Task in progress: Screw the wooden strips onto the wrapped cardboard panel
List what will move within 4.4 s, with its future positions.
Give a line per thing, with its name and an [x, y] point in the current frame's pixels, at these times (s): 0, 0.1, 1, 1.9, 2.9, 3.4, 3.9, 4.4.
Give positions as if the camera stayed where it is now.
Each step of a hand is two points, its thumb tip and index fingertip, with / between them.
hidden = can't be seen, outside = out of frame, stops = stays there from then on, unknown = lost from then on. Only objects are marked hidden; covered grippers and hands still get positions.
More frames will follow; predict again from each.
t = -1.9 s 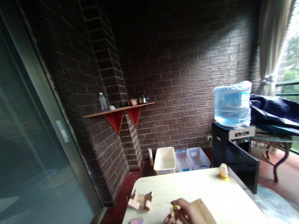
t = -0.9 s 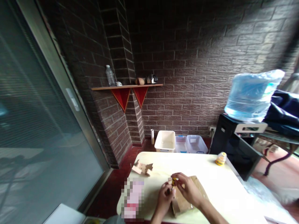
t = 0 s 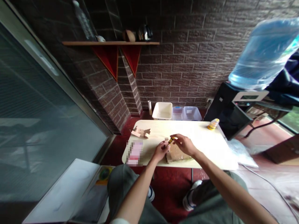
small yellow and black screwdriver: [171, 141] [171, 141] [169, 138] [169, 140] [170, 128] [170, 131] [173, 129] [172, 128]
right hand: [174, 141]/[170, 138] [174, 141]/[170, 137] [174, 140]/[169, 138] [174, 140]/[170, 137] [172, 130]/[169, 125] [173, 134]/[170, 128] [175, 131]/[173, 126] [175, 131]/[172, 125]

